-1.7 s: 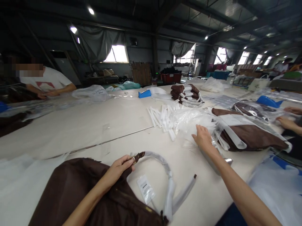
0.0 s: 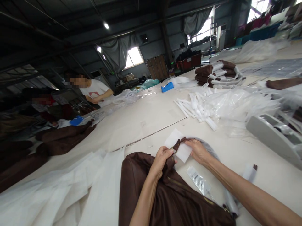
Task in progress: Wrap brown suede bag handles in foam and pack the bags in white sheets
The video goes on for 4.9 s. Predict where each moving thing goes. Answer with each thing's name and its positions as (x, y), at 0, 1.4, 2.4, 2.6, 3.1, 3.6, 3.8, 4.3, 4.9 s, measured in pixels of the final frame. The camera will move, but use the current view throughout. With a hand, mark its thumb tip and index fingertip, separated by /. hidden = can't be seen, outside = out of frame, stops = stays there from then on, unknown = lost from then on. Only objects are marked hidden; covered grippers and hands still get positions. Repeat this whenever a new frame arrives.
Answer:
brown suede handbag: (168, 195) (161, 214) (162, 205) (160, 201) (159, 199) (159, 202) (159, 204) (161, 208) (158, 200)
left hand: (174, 149)/(170, 149) (179, 152)/(180, 155) (181, 156)/(183, 156) (180, 156)/(182, 155) (179, 152)/(181, 153) (180, 153)/(182, 156) (179, 153)/(181, 156) (176, 151)/(177, 150) (172, 156)/(177, 150)
right hand: (183, 142)/(181, 140) (184, 148)/(184, 150) (192, 152)/(179, 144) (187, 153)/(179, 149) (183, 148)/(188, 147) (176, 139)/(184, 145) (178, 142)/(183, 147) (181, 148)/(182, 150) (182, 151)/(177, 154)

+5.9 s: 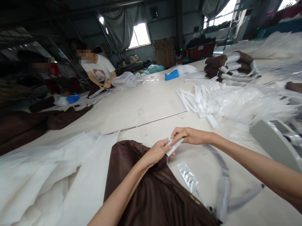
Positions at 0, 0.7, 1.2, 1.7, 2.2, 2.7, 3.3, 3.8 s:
brown suede handbag: (151, 191) (166, 162) (164, 163) (168, 167) (159, 191) (158, 186) (162, 190) (163, 183)
small white foam piece: (174, 146) (185, 143) (183, 146) (182, 145) (183, 149) (182, 149) (182, 149) (179, 147)
strip of clear tape: hidden hidden hidden outside (212, 161) (181, 152) (184, 154) (181, 152)
left hand: (176, 146)/(175, 148) (187, 145)/(181, 150) (186, 148)/(180, 149) (185, 147)/(181, 150) (184, 151)/(181, 153) (183, 151)/(181, 155) (183, 150)/(181, 155) (180, 147)/(178, 155)
right hand: (180, 143)/(171, 145) outside outside outside (217, 160)/(218, 168) (183, 149)/(185, 161) (185, 153)/(185, 160) (182, 153)/(181, 157)

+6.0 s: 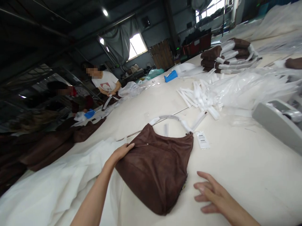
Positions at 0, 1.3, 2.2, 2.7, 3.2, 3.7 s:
brown suede handbag: hidden (185, 172) (184, 179) (184, 173) (187, 179) (199, 164)
right hand: (199, 182)/(196, 175) (182, 122)/(186, 123) (188, 129)/(184, 128) (185, 124)/(185, 123) (196, 124)/(196, 119) (228, 152)/(224, 144)

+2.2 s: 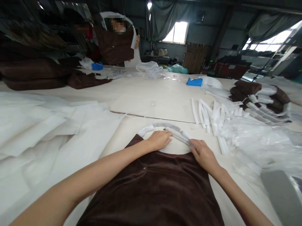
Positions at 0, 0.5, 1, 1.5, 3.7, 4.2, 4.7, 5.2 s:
brown suede handbag: (153, 188) (156, 181) (159, 197) (177, 194) (159, 171) stops
small white foam piece: (146, 130) (146, 131) (149, 130) (151, 129) hidden hidden (149, 121) (149, 121)
long white wrapping sheet: hidden hidden hidden hidden hidden hidden outside (244, 189)
left hand: (169, 140)/(171, 139) (178, 156)/(173, 157) (156, 154)/(159, 149) (109, 183)/(120, 168) unknown
right hand: (191, 148)/(187, 144) (189, 139)/(188, 137) (205, 149)/(205, 143) (226, 202)/(220, 186) outside unknown

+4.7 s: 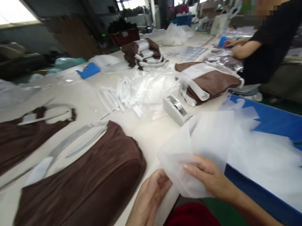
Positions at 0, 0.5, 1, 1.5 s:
long white wrapping sheet: (198, 151) (113, 152) (72, 225) outside
left hand: (154, 174)/(173, 172) (45, 187)/(36, 173) unknown
right hand: (184, 169)/(175, 166) (155, 173)/(149, 158) (118, 204)/(131, 193) outside/(167, 208)

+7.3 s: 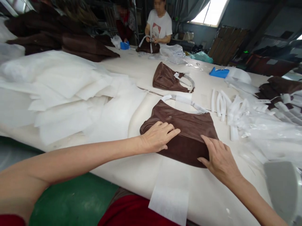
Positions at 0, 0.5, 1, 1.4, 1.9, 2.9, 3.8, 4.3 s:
brown suede handbag: (180, 135) (183, 133) (183, 134) (184, 135) (182, 134) (175, 129) (181, 134) (178, 124)
left hand: (167, 145)/(179, 131) (167, 139)/(175, 135) (161, 136)/(163, 138) (149, 134)/(151, 137) (150, 133)/(158, 133) (169, 145)/(180, 134) (171, 146)/(181, 136) (173, 150)/(180, 138)
right hand: (200, 150)/(201, 136) (203, 153)/(201, 147) (199, 150)/(197, 147) (207, 154)/(190, 148) (202, 153)/(187, 149) (184, 150)/(192, 135) (217, 157)/(218, 151) unknown

